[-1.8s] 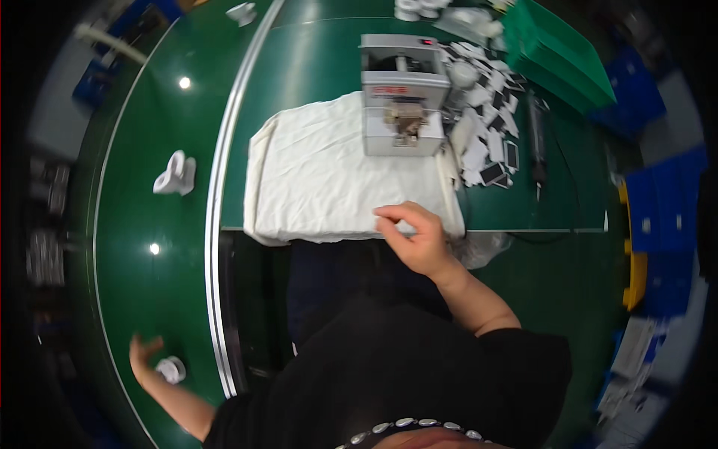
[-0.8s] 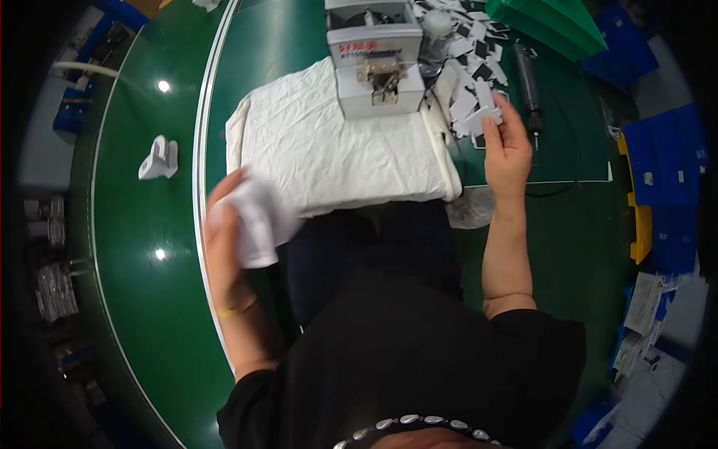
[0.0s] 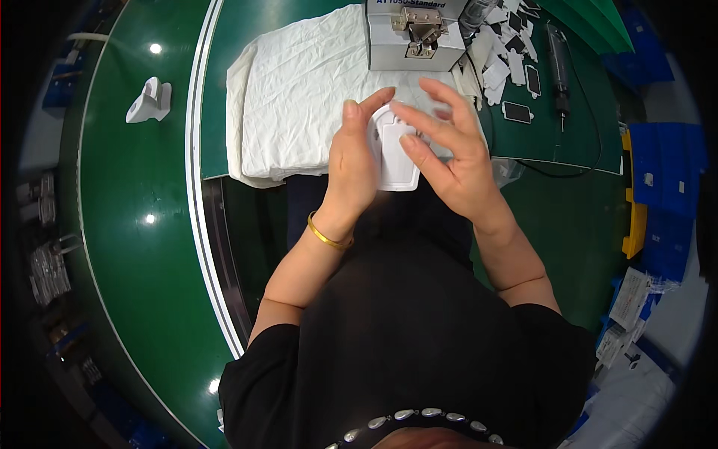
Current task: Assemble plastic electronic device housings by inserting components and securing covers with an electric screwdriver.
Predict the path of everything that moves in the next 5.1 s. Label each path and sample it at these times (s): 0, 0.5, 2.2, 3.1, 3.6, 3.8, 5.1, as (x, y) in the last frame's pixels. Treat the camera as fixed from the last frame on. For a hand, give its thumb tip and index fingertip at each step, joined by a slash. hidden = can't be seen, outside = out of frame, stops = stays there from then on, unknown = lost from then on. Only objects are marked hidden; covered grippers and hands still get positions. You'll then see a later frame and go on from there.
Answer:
white plastic device housing: (394, 148) (418, 149) stops
white battery cover: (397, 155) (419, 157) (420, 164) (421, 166) (424, 167) (423, 165) (421, 160)
dark electric screwdriver: (559, 70) (559, 70) outside (513, 118) (519, 110) (528, 97) (597, 94)
left hand: (351, 101)/(387, 90) (425, 170)/(398, 94) (417, 181)/(426, 147) (416, 186)/(427, 146) (417, 187)/(428, 146) (416, 187)/(429, 144) (426, 184)/(407, 136)
right hand: (410, 137)/(410, 96) (428, 143)/(440, 89) unknown

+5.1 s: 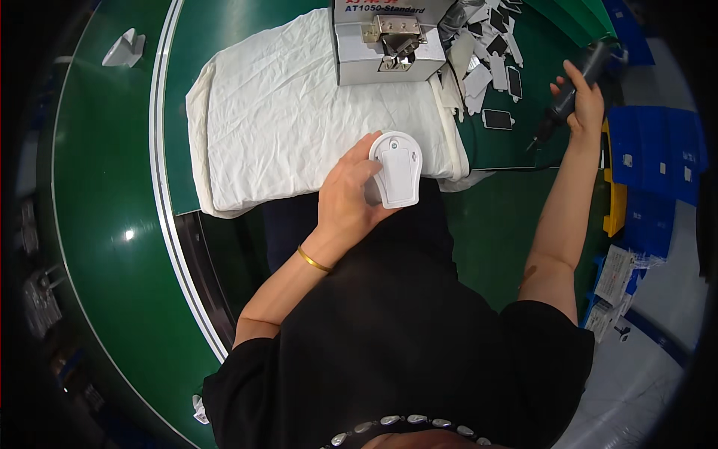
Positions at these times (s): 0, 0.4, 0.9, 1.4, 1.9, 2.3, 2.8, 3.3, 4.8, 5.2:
dark electric screwdriver: (572, 92) (546, 98) stops
small off-white wiping cloth: (454, 76) (454, 76) (457, 67) (493, 20) outside (455, 58) (424, 184) (436, 191) (432, 206) (392, 199)
left hand: (402, 197)/(381, 154) (397, 197)/(402, 147) (398, 195)/(400, 153) (397, 195)/(399, 152) (397, 197)/(399, 153) (407, 197)/(384, 131) (410, 192)/(374, 124) (409, 192)/(373, 124) (409, 194)/(370, 122) (408, 188)/(366, 120)
right hand: (565, 62)/(568, 66) (542, 70)/(547, 74) (459, 64)/(466, 61) (504, 10)/(507, 15) outside outside (429, 214)/(420, 200) (429, 216)/(426, 201) (438, 188)/(436, 172) (421, 190)/(413, 181)

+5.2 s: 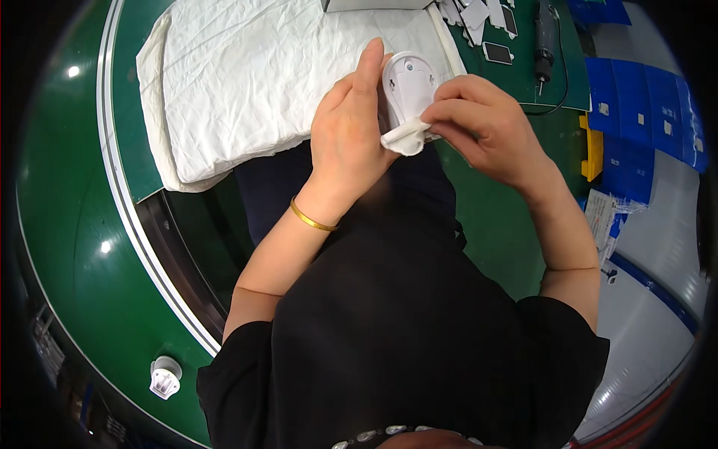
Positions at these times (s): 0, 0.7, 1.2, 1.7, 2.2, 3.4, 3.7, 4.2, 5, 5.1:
white plastic device housing: (408, 95) (408, 96) (402, 96) (398, 106) (401, 106) (356, 74) (280, 102) (44, 179) (38, 151) (38, 151)
white plastic device housing: (165, 377) (165, 377) (165, 377) (165, 377) (165, 377) (165, 377) (165, 377) (165, 377) (131, 376) (131, 373)
white battery cover: (411, 101) (415, 101) (409, 97) (406, 109) (410, 108) (316, 60) hidden hidden hidden hidden
white battery cover: (497, 53) (497, 53) (497, 53) (497, 53) (497, 53) (497, 53) (497, 53) (497, 53) (493, 41) (509, 33)
small off-white wiping cloth: (408, 136) (401, 145) (384, 149) (380, 60) (424, 76) (453, 33) stops
left hand: (418, 124)/(374, 41) (418, 129)/(370, 39) (417, 131)/(362, 42) (414, 134)/(358, 45) (415, 133)/(358, 41) (361, 118)/(250, 37) (244, 135)/(244, 82) (84, 167)/(63, 178) (124, 309)/(110, 288) (121, 299)/(107, 280)
right hand: (436, 125)/(429, 114) (444, 138)/(435, 128) (416, 137)/(408, 126) (408, 58)/(402, 50) (416, 60)/(406, 62) (389, 116)/(382, 70) (296, 116)/(278, 58) (347, 134)/(324, 95) (510, 54)/(518, 46) (524, 46)/(525, 45)

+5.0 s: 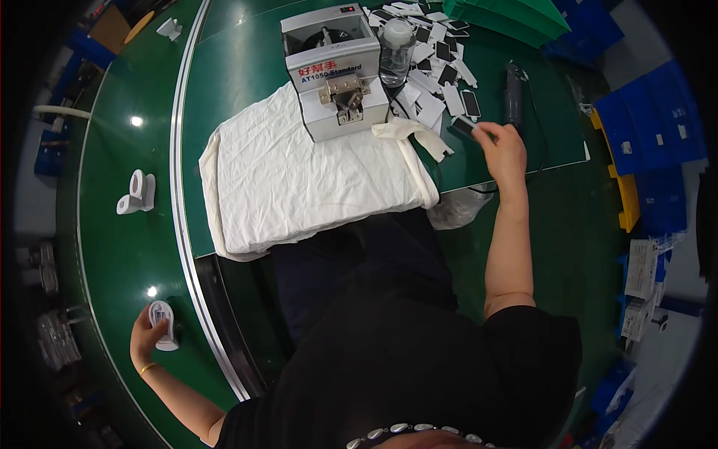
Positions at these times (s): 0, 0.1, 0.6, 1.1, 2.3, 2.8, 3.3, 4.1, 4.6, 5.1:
white plastic device housing: (162, 326) (163, 321) (254, 239) (306, 231) (362, 229) (355, 226) (359, 221) (365, 218) (371, 218) (357, 220)
white battery cover: (464, 127) (473, 115) (345, 197) (317, 238) (367, 231) (362, 227) (364, 227) (366, 230) (370, 229) (363, 228)
dark electric screwdriver: (513, 95) (513, 95) (513, 95) (513, 95) (522, 99) (478, 79) (292, 106) (360, 200) (353, 190) (483, 89)
left hand: (165, 325)/(157, 308) (165, 317)/(157, 301) (222, 206)/(258, 175) (283, 202)/(293, 174) (390, 261)/(334, 185) (377, 254)/(350, 204) (369, 247)/(363, 215) stops
right hand: (478, 135)/(486, 125) (484, 124)/(489, 121) (358, 176)/(354, 145) (321, 225)/(312, 208) (503, 97)/(526, 93) (482, 74)/(471, 11) (252, 77)/(264, 20) (310, 205)/(312, 125) (307, 199)/(310, 137) (461, 57)/(464, 46)

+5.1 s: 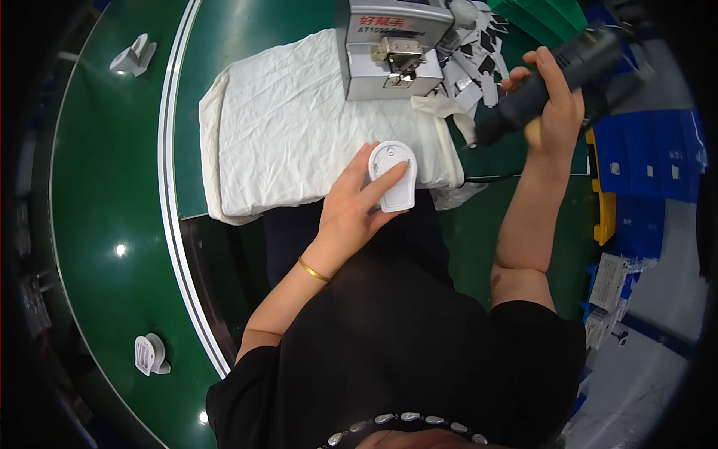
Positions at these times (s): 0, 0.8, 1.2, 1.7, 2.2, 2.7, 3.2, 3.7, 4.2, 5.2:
white plastic device housing: (393, 176) (404, 173) (444, 191) (388, 186) (381, 180) (383, 179) (382, 172) (381, 172) (384, 178) (196, 105)
white battery cover: (395, 186) (398, 182) (439, 198) (389, 191) (389, 188) (392, 185) (389, 179) (389, 178) (389, 180) hidden
dark electric screwdriver: (546, 86) (531, 114) stops
small off-white wiping cloth: (447, 110) (447, 114) (446, 153) (431, 166) (433, 180) (422, 209) (417, 213) (401, 209) (406, 164) hidden
left hand: (396, 207)/(405, 166) (401, 205)/(399, 150) (436, 223)/(444, 140) (394, 216)/(354, 134) (393, 210)/(356, 137) (393, 208)/(360, 138) (391, 204)/(359, 136) (394, 205)/(357, 135) (393, 206)/(354, 134) (211, 123)/(188, 103)
right hand: (541, 56)/(538, 49) (472, 125)/(476, 115) (454, 164)/(459, 156) (435, 166)/(421, 157) (437, 168)/(420, 157) (420, 217)/(401, 210) (412, 218)/(395, 216) (403, 199)/(395, 192) (411, 170)/(401, 165) (355, 177)/(348, 113)

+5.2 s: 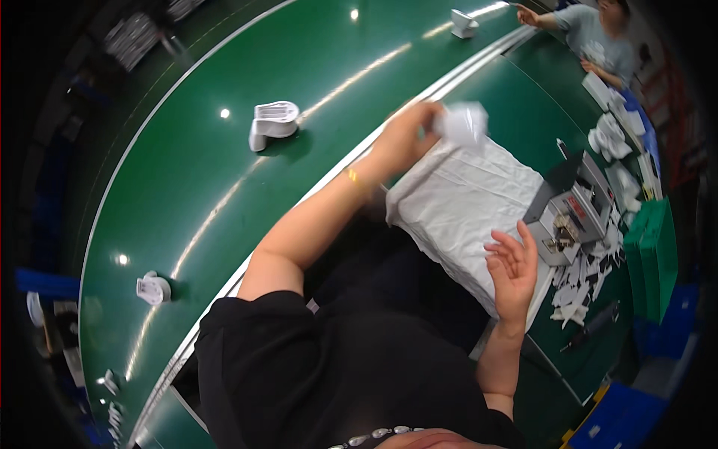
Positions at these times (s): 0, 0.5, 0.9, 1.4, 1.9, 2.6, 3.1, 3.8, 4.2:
white plastic device housing: (462, 126) (362, 71) stops
white plastic device housing: (274, 123) (274, 123) (260, 153) (310, 164) (509, 282) (486, 280) (492, 285) (502, 295) (489, 295)
white battery cover: hidden hidden hidden hidden (567, 284) (472, 288) (474, 293) (487, 300) (475, 302)
dark electric screwdriver: (595, 326) (595, 326) (595, 326) (595, 326) (595, 326) (595, 326) (595, 326) (579, 325) (598, 322)
left hand: (437, 139)/(440, 113) (340, 112)/(327, 74) (280, 163)/(275, 126) (287, 153)/(297, 117) (470, 227)/(485, 234) (482, 241)/(484, 246) (476, 290)/(490, 246) (468, 323)/(502, 282) (460, 322)/(494, 289)
right hand: (488, 258)/(514, 221) (481, 265)/(484, 251) (465, 255)/(463, 243) (508, 293)/(511, 285) (561, 285)/(576, 277) (480, 285)/(489, 267) (488, 284)/(517, 252) (581, 315)/(583, 325) (608, 319)/(608, 297)

